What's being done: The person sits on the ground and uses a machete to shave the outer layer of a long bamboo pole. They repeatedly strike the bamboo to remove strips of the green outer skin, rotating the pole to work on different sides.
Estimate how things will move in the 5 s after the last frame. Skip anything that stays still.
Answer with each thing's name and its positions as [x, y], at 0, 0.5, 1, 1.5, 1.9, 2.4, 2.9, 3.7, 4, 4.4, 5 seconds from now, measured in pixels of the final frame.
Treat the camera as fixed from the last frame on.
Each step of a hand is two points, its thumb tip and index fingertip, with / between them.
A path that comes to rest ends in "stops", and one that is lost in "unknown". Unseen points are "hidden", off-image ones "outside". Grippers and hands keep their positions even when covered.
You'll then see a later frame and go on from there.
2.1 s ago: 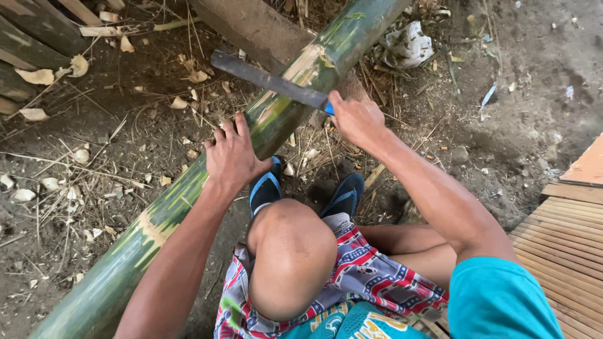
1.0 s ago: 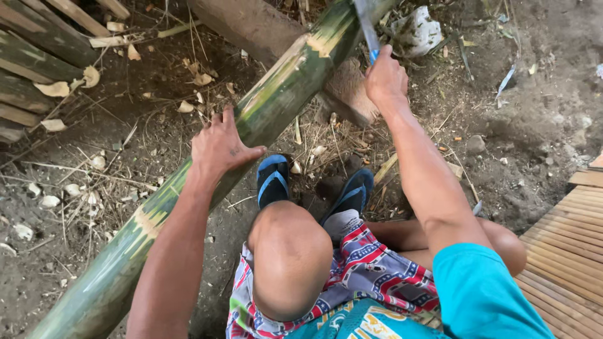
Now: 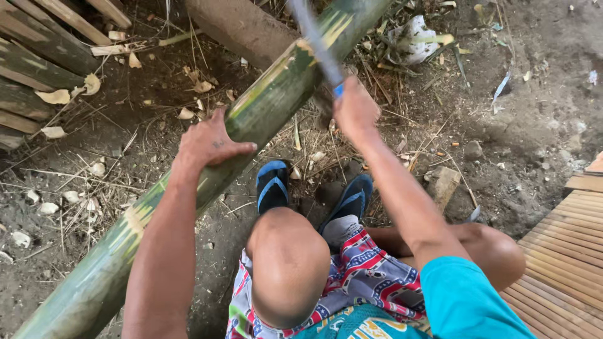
machete with blue handle: [318, 47] [269, 75] [299, 60] [304, 54] [374, 28] [301, 48] [292, 56] [339, 42] [314, 52] [320, 55] [286, 78]
long green bamboo pole: [215, 158] [215, 153] [227, 165] [219, 164] [221, 162] [215, 161] [216, 162] [216, 164] [227, 169] stops
left hand: [253, 151]/[219, 108] [248, 147]/[216, 106] [250, 157]/[238, 135] [260, 166]/[224, 115] [261, 165]/[227, 113] [255, 159]/[221, 111] [248, 156]/[217, 114] [244, 158]/[224, 117] [258, 174]/[233, 123] [261, 171]/[231, 120] [258, 167]/[226, 120]
right hand: [343, 96]/[348, 87] [317, 119]/[318, 116] [336, 112]/[341, 99] [342, 103]/[340, 99] [382, 69]/[387, 63] [332, 100]/[333, 97] [331, 96]/[328, 104] [364, 91]/[367, 82] [345, 104]/[353, 92] [355, 105]/[354, 95] [340, 120]/[339, 115]

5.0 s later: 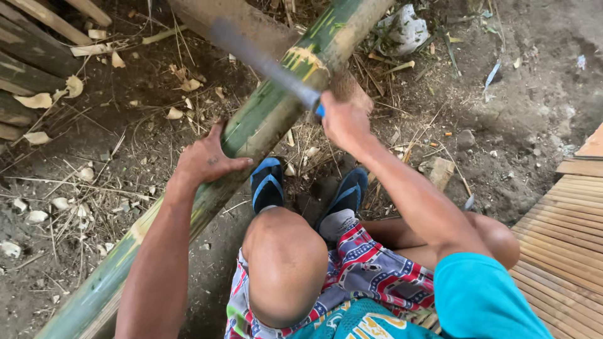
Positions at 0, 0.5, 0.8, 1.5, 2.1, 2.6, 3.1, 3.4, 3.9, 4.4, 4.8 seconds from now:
machete with blue handle: [277, 73] [246, 113] [269, 72] [280, 68] [313, 39] [269, 75] [347, 32] [238, 111] [311, 43] [303, 48] [287, 56]
left hand: [250, 164]/[217, 118] [246, 161]/[221, 116] [245, 160]/[217, 118] [255, 166]/[216, 120] [252, 162]/[215, 115] [245, 156]/[211, 116] [245, 161]/[213, 116] [243, 157]/[210, 119] [238, 158]/[207, 118] [259, 171]/[221, 121] [257, 164]/[215, 117]
right hand: [333, 115]/[331, 110] [321, 118]/[314, 119] [326, 114]/[321, 109] [322, 116]/[326, 110] [340, 102]/[338, 101] [329, 107]/[322, 93] [350, 83]/[359, 61] [312, 117]/[308, 114] [342, 86]/[343, 76] [330, 98]/[347, 88] [327, 97]/[330, 95]

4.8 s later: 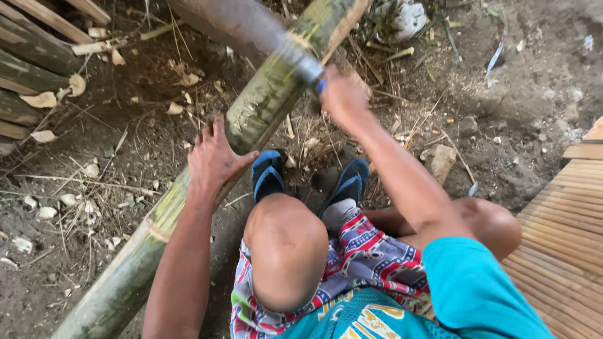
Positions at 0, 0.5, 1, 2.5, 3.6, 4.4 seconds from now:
machete with blue handle: [283, 47] [332, 21] [272, 47] [266, 53] [294, 30] [338, 11]
long green bamboo pole: [217, 165] [218, 162] [212, 161] [208, 159] [208, 154] [273, 117]
left hand: [256, 157]/[213, 112] [257, 159]/[216, 113] [252, 154]/[213, 112] [250, 149]/[207, 110] [248, 146]/[205, 103] [325, 58]/[297, 32]
right hand: [324, 88]/[328, 85] [357, 61]/[357, 54] [318, 93]/[320, 91] [309, 94]/[310, 94] [331, 65]/[331, 58] [351, 64]/[356, 49]

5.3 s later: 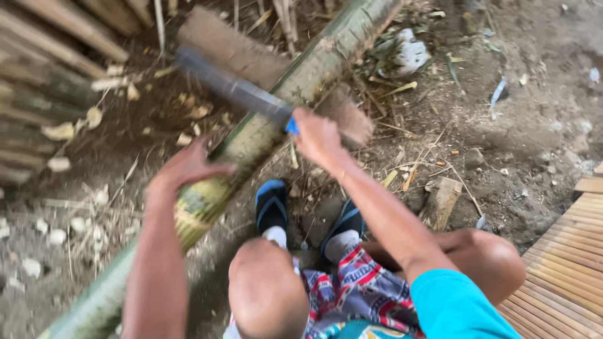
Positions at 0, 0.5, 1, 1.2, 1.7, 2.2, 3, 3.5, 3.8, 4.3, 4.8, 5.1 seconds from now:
machete with blue handle: [247, 94] [272, 82] [255, 114] [299, 75] [294, 72] [351, 61] [306, 76] [358, 52] [260, 136] [319, 58] [316, 59] [275, 82]
long green bamboo pole: [231, 162] [219, 184] [224, 183] [220, 185] [216, 191] [213, 189] [214, 187] [211, 187] [212, 188] [210, 184] [211, 185] [208, 179]
left hand: [234, 175]/[211, 129] [252, 191]/[219, 148] [255, 194]/[216, 157] [255, 193]/[216, 157] [252, 194]/[214, 157] [249, 195]/[213, 156] [244, 191]/[207, 152] [246, 193]/[208, 151] [246, 189]/[207, 149] [243, 190]/[205, 149] [246, 190]/[209, 151] [241, 187]/[204, 150]
right hand: [299, 136]/[303, 123] [298, 135]/[317, 119] [292, 146]/[308, 141] [322, 130]/[329, 131] [329, 117]/[337, 110] [369, 99]/[380, 88] [336, 112]/[339, 103] [369, 82]/[378, 74] [318, 141]/[319, 142] [345, 93]/[346, 83] [351, 100]/[357, 86] [329, 118]/[330, 106]

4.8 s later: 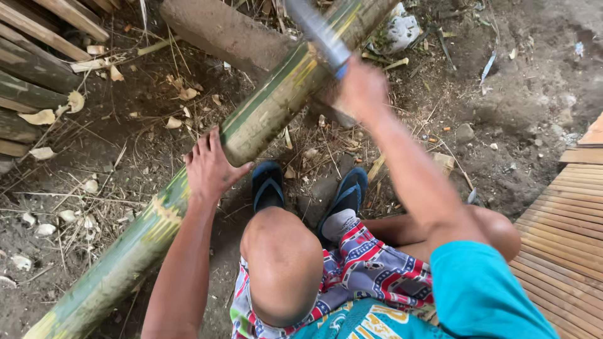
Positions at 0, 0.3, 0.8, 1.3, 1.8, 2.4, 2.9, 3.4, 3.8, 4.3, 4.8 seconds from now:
machete with blue handle: [318, 33] [278, 56] [341, 24] [255, 62] [268, 75] [274, 80] [287, 63] [254, 113] [289, 59] [259, 92] [245, 107]
left hand: [251, 168]/[212, 127] [245, 164]/[206, 126] [247, 165]/[210, 123] [235, 146]/[208, 127] [260, 175]/[221, 128] [258, 171]/[219, 130] [257, 170]/[219, 128] [252, 170]/[216, 129] [249, 167]/[216, 127] [248, 164]/[214, 127] [244, 162]/[211, 124]
right hand: [354, 75]/[359, 62] [333, 93]/[333, 81] [355, 70]/[361, 62] [282, 112]/[303, 101] [294, 123]/[314, 108] [320, 119]/[325, 105] [328, 105]/[333, 105] [312, 132]/[316, 128] [327, 101]/[330, 105] [313, 129]/[315, 123] [304, 130]/[306, 123]

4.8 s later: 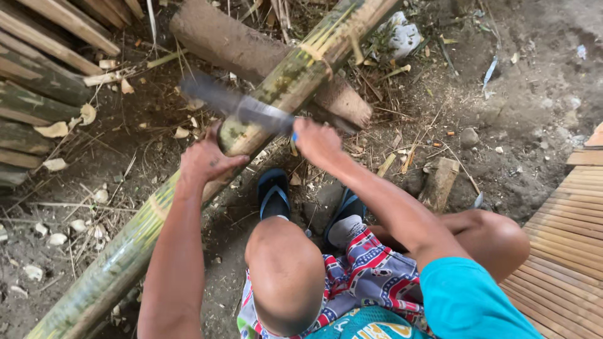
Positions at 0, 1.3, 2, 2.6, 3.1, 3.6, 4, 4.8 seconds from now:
machete with blue handle: [250, 108] [322, 50] [286, 79] [345, 35] [318, 62] [294, 93] [287, 74] [313, 52]
long green bamboo pole: [215, 162] [245, 144] [245, 166] [240, 166] [244, 163] [243, 164] [239, 162] [235, 160]
left hand: [249, 162]/[216, 125] [233, 114]/[223, 120] [271, 170]/[237, 133] [272, 169]/[238, 128] [274, 170]/[239, 129] [274, 168]/[240, 126] [270, 168]/[233, 124] [266, 165]/[231, 124]
right hand: [308, 131]/[310, 123] [300, 93]/[341, 77] [316, 121]/[332, 111] [373, 77]/[392, 59] [353, 101]/[357, 94] [347, 106]/[345, 96] [333, 119]/[336, 104] [347, 98]/[351, 89]

